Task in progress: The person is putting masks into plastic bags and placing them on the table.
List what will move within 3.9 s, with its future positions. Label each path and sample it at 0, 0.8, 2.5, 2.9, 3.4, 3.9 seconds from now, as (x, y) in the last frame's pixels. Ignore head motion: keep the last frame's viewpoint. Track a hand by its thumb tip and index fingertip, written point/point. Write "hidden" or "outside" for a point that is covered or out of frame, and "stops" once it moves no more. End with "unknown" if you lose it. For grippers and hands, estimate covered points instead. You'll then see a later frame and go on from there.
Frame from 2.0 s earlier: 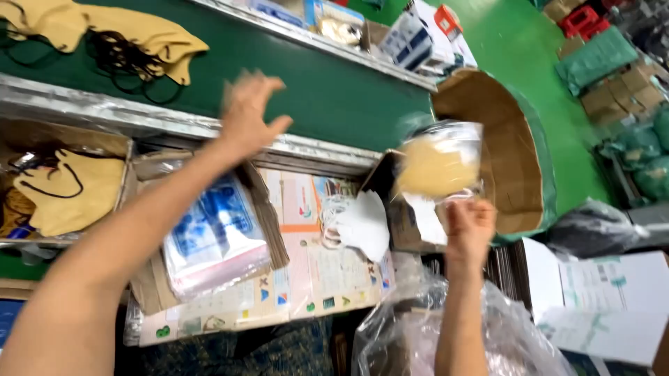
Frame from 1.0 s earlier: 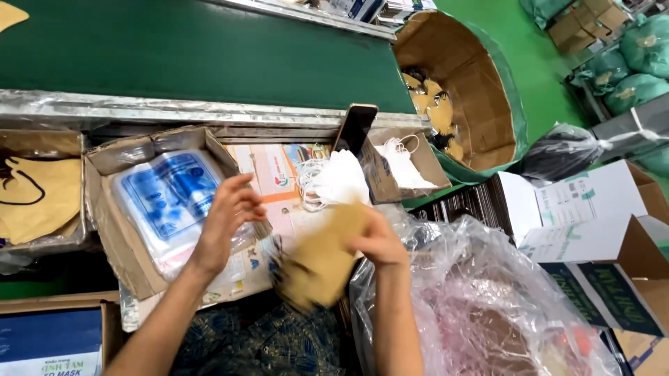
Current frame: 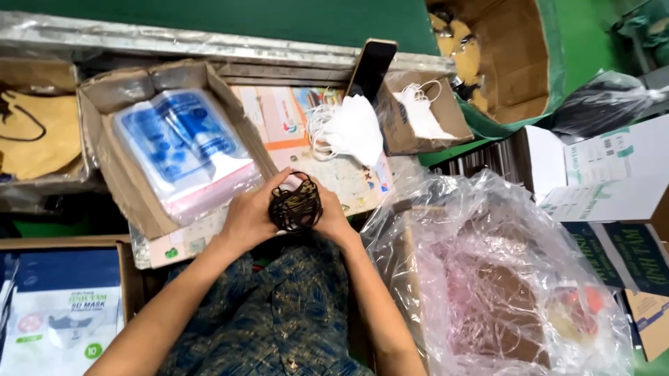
stack of yellow masks with black loops: (295, 204) (319, 186) (160, 182) (214, 261) (271, 295) (332, 245)
clear plastic bag: hidden (185, 154) (189, 139) (239, 216) (280, 258) (319, 233)
left hand: (287, 216)/(281, 166) (213, 153)/(212, 155) (186, 141)/(177, 111) (231, 200)/(226, 152) (286, 249)/(293, 198) (320, 226)/(321, 181)
right hand: (294, 211)/(296, 180) (311, 202)/(319, 189) unknown

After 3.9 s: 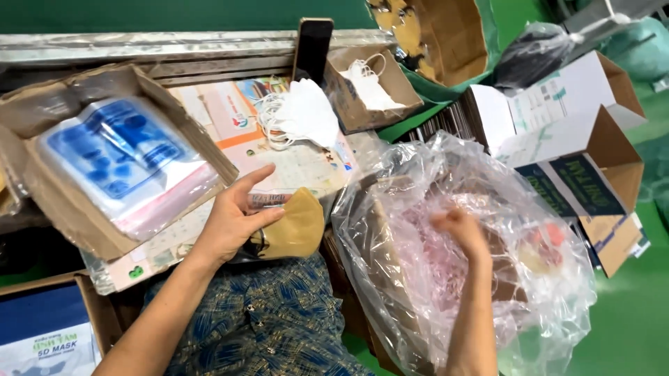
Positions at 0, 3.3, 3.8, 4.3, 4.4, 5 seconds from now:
stack of yellow masks with black loops: hidden outside outside outside (74, 11) (316, 179)
left hand: (280, 212)/(274, 167) (58, 83)/(36, 63) (9, 16)/outside outside (57, 33)/(65, 13) (218, 228)/(212, 192)

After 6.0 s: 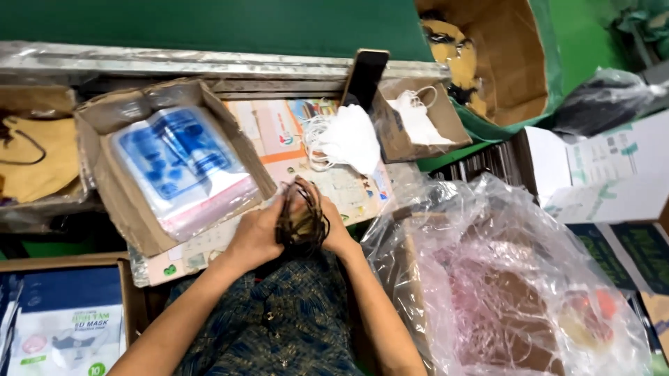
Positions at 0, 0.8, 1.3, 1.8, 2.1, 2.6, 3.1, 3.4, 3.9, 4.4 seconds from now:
stack of yellow masks with black loops: (301, 216) (316, 197) (289, 198) (303, 207) (300, 209) (298, 215) (321, 238) (330, 253) (334, 239) (340, 255)
clear plastic bag: hidden (184, 168) (203, 177) (321, 188) (311, 199) (306, 200) (318, 220) (326, 236) (324, 232) (331, 250)
left hand: (290, 228)/(289, 184) (218, 177)/(213, 169) (243, 157)/(241, 155) (302, 190)/(308, 164) (299, 213)/(299, 157) (301, 223)/(309, 193) (314, 219)/(319, 173) (329, 242)/(338, 193) (328, 229)/(331, 187) (316, 221)/(333, 202)
right hand: (294, 221)/(300, 178) (305, 215)/(311, 202) (280, 214)/(287, 198) (339, 187)/(337, 172) (332, 214)/(341, 205) (312, 222)/(316, 207) (339, 190)/(341, 178) (348, 195)/(352, 188) (484, 252)/(486, 242) (381, 231)/(367, 216)

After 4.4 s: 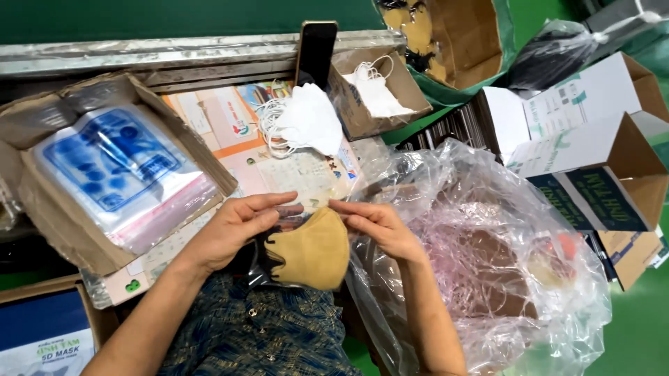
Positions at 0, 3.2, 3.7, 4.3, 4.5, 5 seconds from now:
stack of yellow masks with black loops: hidden hidden outside outside outside (361, 242)
left hand: (277, 218)/(294, 196) (317, 265)/(316, 259) (132, 70)/(114, 41) outside (68, 0)/outside (213, 200)/(221, 177)
right hand: (349, 218)/(334, 205) (370, 292)/(344, 214) (350, 192)/(347, 189) (288, 161)/(286, 147) (266, 134)/(286, 78) (312, 188)/(311, 161)

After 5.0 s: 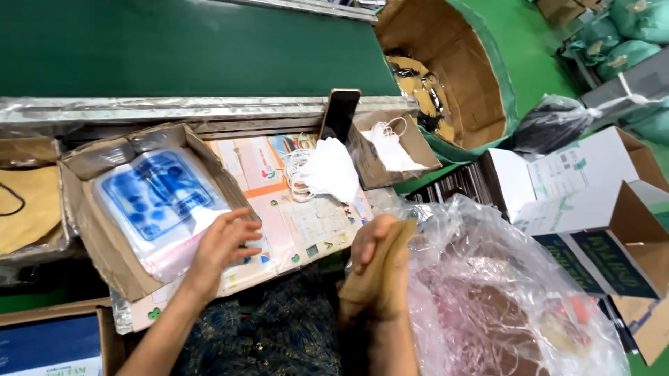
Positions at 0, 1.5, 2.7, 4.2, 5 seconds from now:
stack of yellow masks with black loops: (378, 269) (300, 237) (306, 237) (326, 279) (345, 288)
clear plastic bag: hidden (169, 212) (250, 229) (321, 266) (333, 277)
left hand: (246, 231)/(252, 212) (200, 223)/(197, 216) (254, 217)/(254, 217) (325, 261)/(334, 238) (337, 276)/(343, 231)
right hand: (333, 224)/(332, 200) (287, 257)/(292, 248) (294, 248)/(300, 234) (332, 272)/(334, 255) (471, 254)/(471, 256)

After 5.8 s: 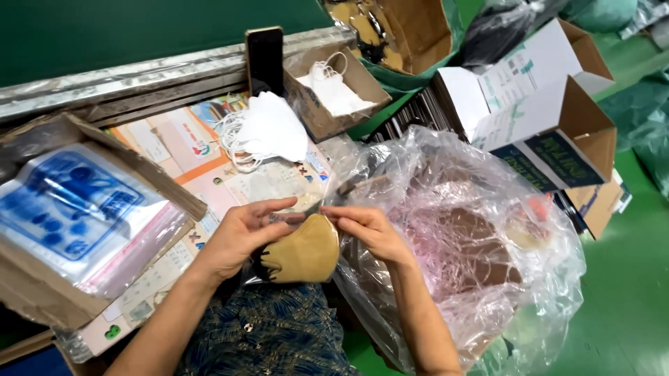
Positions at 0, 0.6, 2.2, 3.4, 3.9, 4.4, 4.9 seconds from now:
stack of yellow masks with black loops: (300, 252) (305, 273) hidden hidden hidden hidden hidden
clear plastic bag: (295, 245) (299, 269) hidden hidden hidden hidden hidden
stack of yellow masks with black loops: hidden hidden hidden outside outside (165, 143) (297, 193)
left hand: (283, 228)/(293, 201) (254, 218)/(264, 222) unknown
right hand: (341, 223)/(328, 208) (367, 234)/(354, 234) (301, 147)/(298, 136) (251, 214)/(245, 213) (245, 217)/(241, 214) (256, 163)/(273, 116) (309, 182)/(313, 153)

